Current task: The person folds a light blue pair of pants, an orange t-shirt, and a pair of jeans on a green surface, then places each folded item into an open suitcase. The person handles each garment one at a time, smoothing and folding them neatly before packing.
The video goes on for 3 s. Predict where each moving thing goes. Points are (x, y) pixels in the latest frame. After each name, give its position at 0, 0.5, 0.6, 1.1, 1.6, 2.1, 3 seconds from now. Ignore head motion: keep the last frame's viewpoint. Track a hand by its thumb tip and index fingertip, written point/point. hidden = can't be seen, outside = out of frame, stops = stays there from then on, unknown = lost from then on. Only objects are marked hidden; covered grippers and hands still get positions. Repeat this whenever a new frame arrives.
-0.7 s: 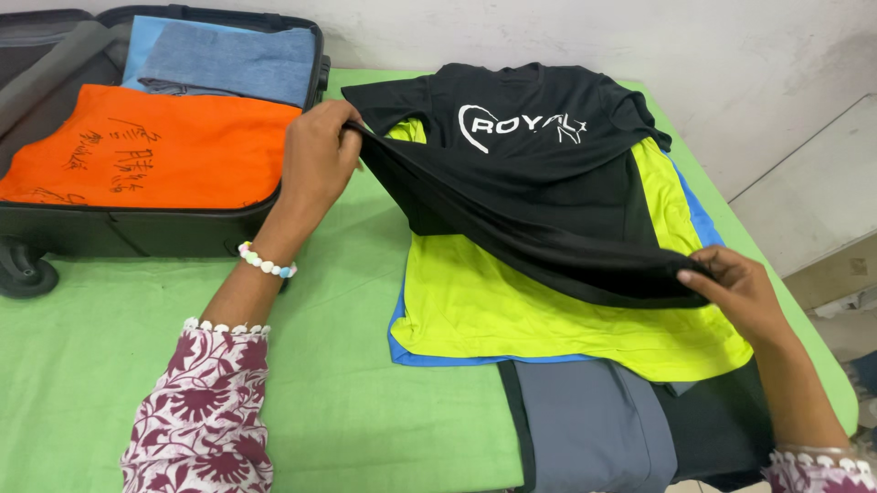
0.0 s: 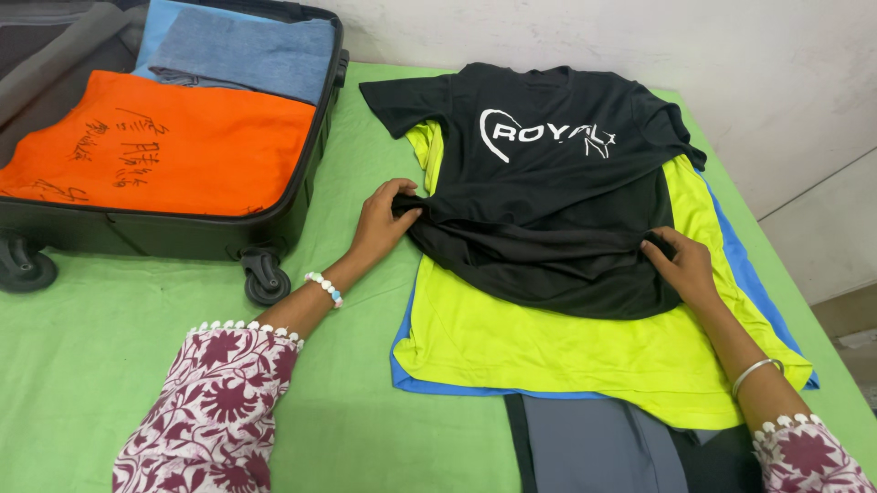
black t-shirt with white ROYAL logo: (539, 196) (536, 196) (537, 195) (548, 184) (550, 190) (542, 252) (569, 191)
left hand: (417, 211)/(411, 187) (397, 207)/(399, 192) (391, 202)/(393, 191) (360, 135)/(379, 136) (265, 187)/(292, 177) (270, 408)/(309, 384) (338, 76)/(353, 57)
right hand: (645, 245)/(650, 237) (679, 229)/(680, 232) (691, 228)/(689, 229) (771, 201)/(767, 196) (866, 297)/(852, 294) (855, 334)/(837, 335) (875, 136)/outside

